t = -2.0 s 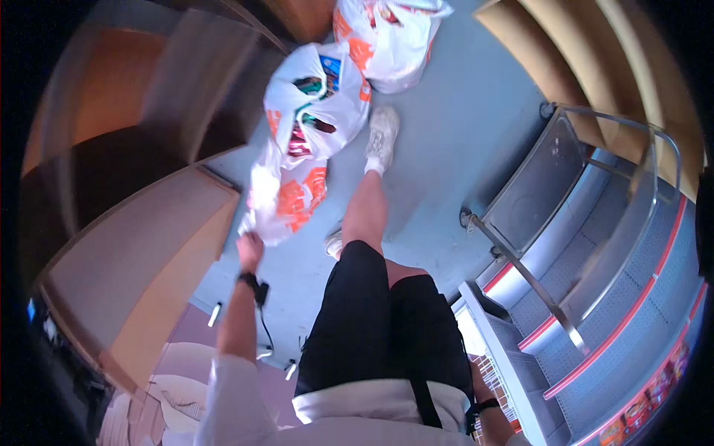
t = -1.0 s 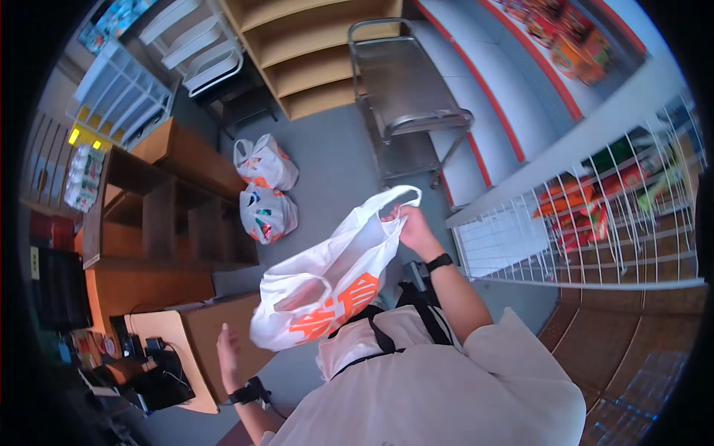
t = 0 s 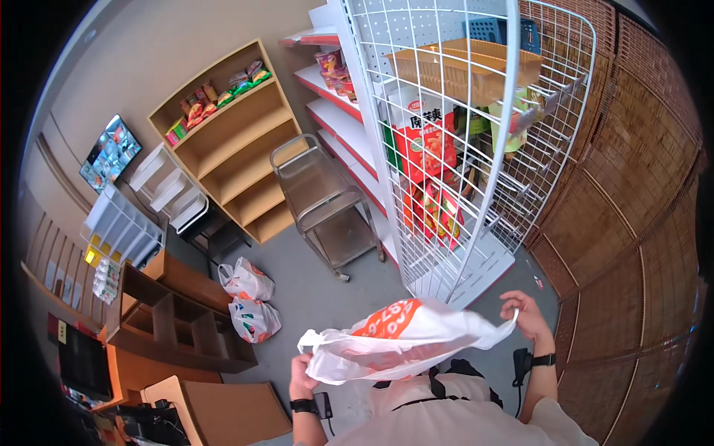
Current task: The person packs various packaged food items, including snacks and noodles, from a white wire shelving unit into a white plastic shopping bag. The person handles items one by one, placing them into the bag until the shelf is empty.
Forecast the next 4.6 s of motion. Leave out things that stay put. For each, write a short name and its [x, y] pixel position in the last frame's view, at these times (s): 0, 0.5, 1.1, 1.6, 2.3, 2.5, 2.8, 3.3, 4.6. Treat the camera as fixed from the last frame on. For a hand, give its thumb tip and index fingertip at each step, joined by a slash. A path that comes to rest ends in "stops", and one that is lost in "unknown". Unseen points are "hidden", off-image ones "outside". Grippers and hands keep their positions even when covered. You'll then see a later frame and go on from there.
white plastic shopping bag with orange print: [402, 338] [357, 403] [401, 402] [541, 395] [560, 380] [547, 340] [572, 274] [540, 309] [549, 235]
left hand: [314, 358]/[322, 345] [307, 385]/[332, 376] [355, 425]/[342, 409] [499, 362]/[500, 352] [560, 350]/[559, 341] [551, 343]/[560, 323] [533, 275]/[539, 261] [490, 320]/[496, 316] [519, 281]/[514, 277]
right hand: [503, 314]/[503, 299] [416, 398]/[428, 372] [451, 401]/[446, 406] [584, 392]/[590, 386] [573, 397]/[583, 393] [570, 342]/[574, 340] [611, 266]/[606, 269] [578, 305]/[577, 302] [587, 234]/[584, 233]

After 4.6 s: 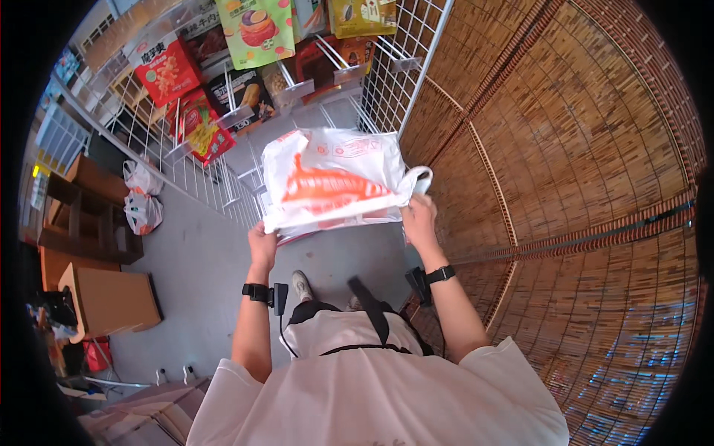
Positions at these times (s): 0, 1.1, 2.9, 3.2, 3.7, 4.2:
white plastic shopping bag with orange print: [335, 182] [320, 254] [233, 221] [257, 190] [267, 185] [264, 190]
left hand: [278, 224]/[277, 217] [262, 266]/[264, 241] [200, 260]/[193, 218] [219, 250]/[205, 202] [234, 234]/[214, 198] [232, 240]/[212, 199]
right hand: [404, 203]/[402, 200] [370, 219]/[386, 192] [304, 156]/[300, 157] [373, 96]/[371, 95] [363, 66]/[373, 55] [366, 55]/[373, 51]

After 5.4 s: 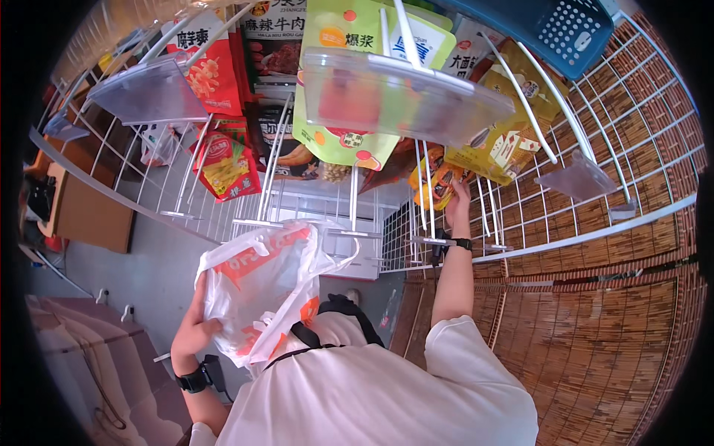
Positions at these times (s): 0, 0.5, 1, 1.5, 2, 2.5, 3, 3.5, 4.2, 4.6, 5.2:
white plastic shopping bag with orange print: [262, 290] [271, 285] [280, 285] [262, 288] [233, 297] [229, 305] [224, 325] [231, 312] [216, 277] [223, 281] [199, 299]
orange-yellow snack packets: [433, 182] [448, 207] [436, 285] [281, 288] [280, 281] [247, 303] [239, 321] [249, 309] hidden hidden hidden
red-bordered brown snack packets: [390, 167] [390, 167] [390, 167] [390, 167] [390, 167] [390, 167] [403, 159] [409, 245] [281, 312] [268, 296] [244, 295]
left hand: [216, 330]/[207, 271] [216, 316]/[217, 257] [227, 302]/[227, 246] [227, 298]/[231, 252] [195, 321]/[182, 266] [198, 332]/[181, 274] [205, 353]/[176, 302] [201, 338]/[181, 278] [213, 317]/[228, 262] [219, 342]/[225, 261] [163, 329]/[161, 243]
right hand: [456, 182]/[456, 175] [461, 224]/[448, 214] [443, 303]/[440, 277] [284, 273]/[276, 275] [276, 284]/[284, 272] [400, 208]/[400, 205] [414, 159]/[421, 151] [429, 243]/[430, 234] [266, 287]/[258, 268] [254, 246]/[249, 236] [271, 288]/[267, 265]

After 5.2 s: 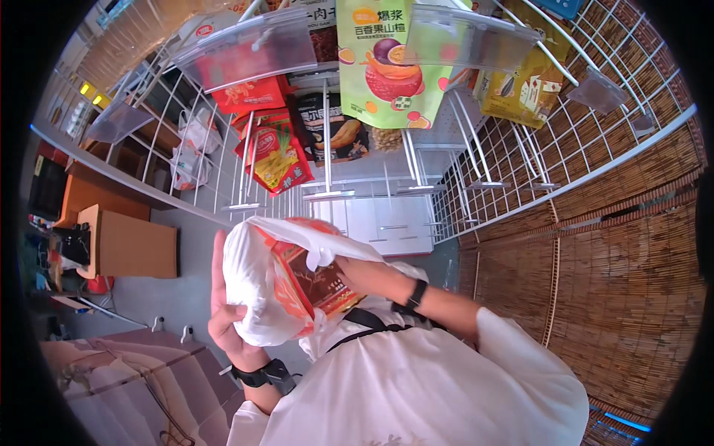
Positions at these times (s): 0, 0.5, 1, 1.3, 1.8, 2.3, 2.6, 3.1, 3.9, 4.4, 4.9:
white plastic shopping bag with orange print: [279, 279] [317, 268] [326, 278] [339, 278] [293, 308] [285, 314] [288, 301] [288, 294] [288, 299] [292, 297] [280, 307]
red-bordered brown snack packets: [316, 277] [323, 267] [340, 271] [348, 272] [290, 301] [282, 308] [288, 298] [290, 288] [308, 294] [297, 287] [276, 295]
clear packets of peanuts: [386, 138] [386, 138] [386, 138] [386, 138] [386, 138] [385, 148] [393, 173] [402, 249] [315, 285] [275, 307] [272, 317]
left hand: [245, 315]/[230, 234] [257, 310]/[236, 237] [268, 313]/[254, 265] [284, 320]/[269, 268] [274, 347]/[240, 295] [247, 347]/[218, 310] [246, 341]/[222, 296] [251, 320]/[234, 274] [268, 342]/[267, 284] [250, 342]/[238, 297] [250, 359]/[235, 315]
right hand: [338, 268]/[332, 247] [407, 249]/[405, 220] [416, 242]/[409, 241] [441, 225]/[435, 223] [406, 133]/[415, 111] [407, 124]/[405, 113] [416, 155]/[413, 151] [422, 227]/[407, 216] [310, 254]/[304, 264] [349, 223]/[345, 225] [346, 135]/[354, 117]

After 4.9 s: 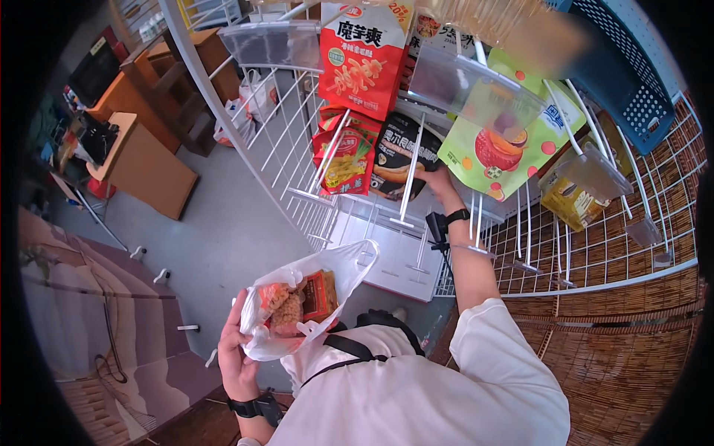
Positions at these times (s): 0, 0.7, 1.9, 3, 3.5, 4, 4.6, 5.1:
white plastic shopping bag with orange print: [299, 303] [291, 301] [285, 296] [290, 289] [288, 298] [299, 304] [377, 297] [403, 304]
orange-yellow snack packets: hidden hidden hidden hidden hidden hidden [434, 322] [457, 326]
red-bordered brown snack packets: [318, 295] [316, 295] hidden [321, 273] [320, 296] [338, 306] [419, 306] [438, 316]
clear packets of peanuts: [287, 310] [286, 311] hidden hidden [295, 302] [312, 304] [393, 304] [418, 311]
black chicken snack packets: [404, 156] [404, 226] [310, 301] [276, 291] [261, 304] [279, 300] [356, 294] [390, 299]
left hand: [249, 342]/[248, 293] [242, 325]/[243, 288] [266, 347]/[277, 286] [238, 322]/[238, 250] [229, 325]/[227, 278] [238, 318]/[237, 289] [276, 284]/[278, 249] [305, 284]/[315, 255]
right hand: [411, 169]/[423, 154] [421, 208]/[429, 210] [309, 267]/[305, 271] [300, 299]/[307, 274] [364, 269]/[358, 267] [374, 345]/[357, 313] [505, 378]/[491, 309] [501, 381]/[497, 316]

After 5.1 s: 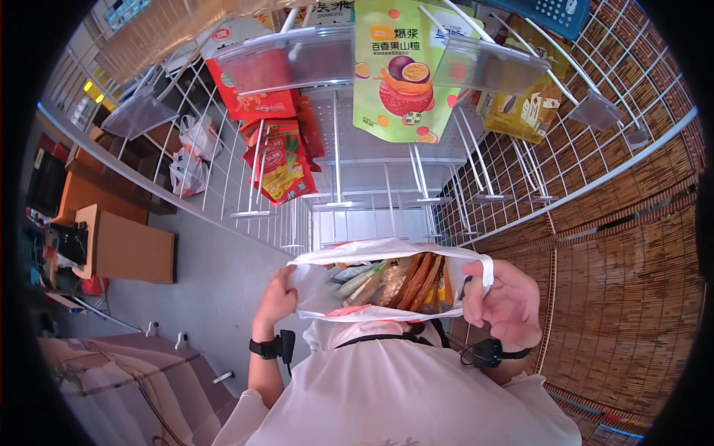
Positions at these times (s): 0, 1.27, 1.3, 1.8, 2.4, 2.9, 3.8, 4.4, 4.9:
white plastic shopping bag with orange print: [379, 281] [266, 330] [265, 331] [263, 347] [266, 351] [262, 354] [258, 343] [296, 350] [305, 344]
red-bordered brown snack packets: [419, 281] [278, 305] [277, 308] [277, 325] [281, 330] [284, 329] hidden hidden hidden
black chicken snack packets: [357, 282] [264, 342] [262, 344] [260, 358] [263, 362] [257, 354] [281, 360] [301, 364] [300, 360]
red and yellow onion snack packets: [280, 162] [280, 162] [280, 162] [277, 162] [269, 173] [281, 258] [296, 356] [319, 284] [324, 304]
left hand: [293, 294]/[292, 264] [254, 377]/[221, 331] [252, 381]/[219, 335] [248, 402]/[214, 360] [246, 400]/[218, 356] [241, 390]/[214, 344] [235, 378]/[216, 310] [289, 410]/[255, 329] [282, 417]/[241, 333]
right hand: [495, 332]/[467, 264] [333, 196]/[339, 170] [321, 187]/[330, 158] [293, 169]/[301, 136] [286, 157]/[291, 149] [297, 233]/[293, 225] [277, 324]/[268, 319] [334, 260]/[335, 258] [357, 267]/[360, 237]

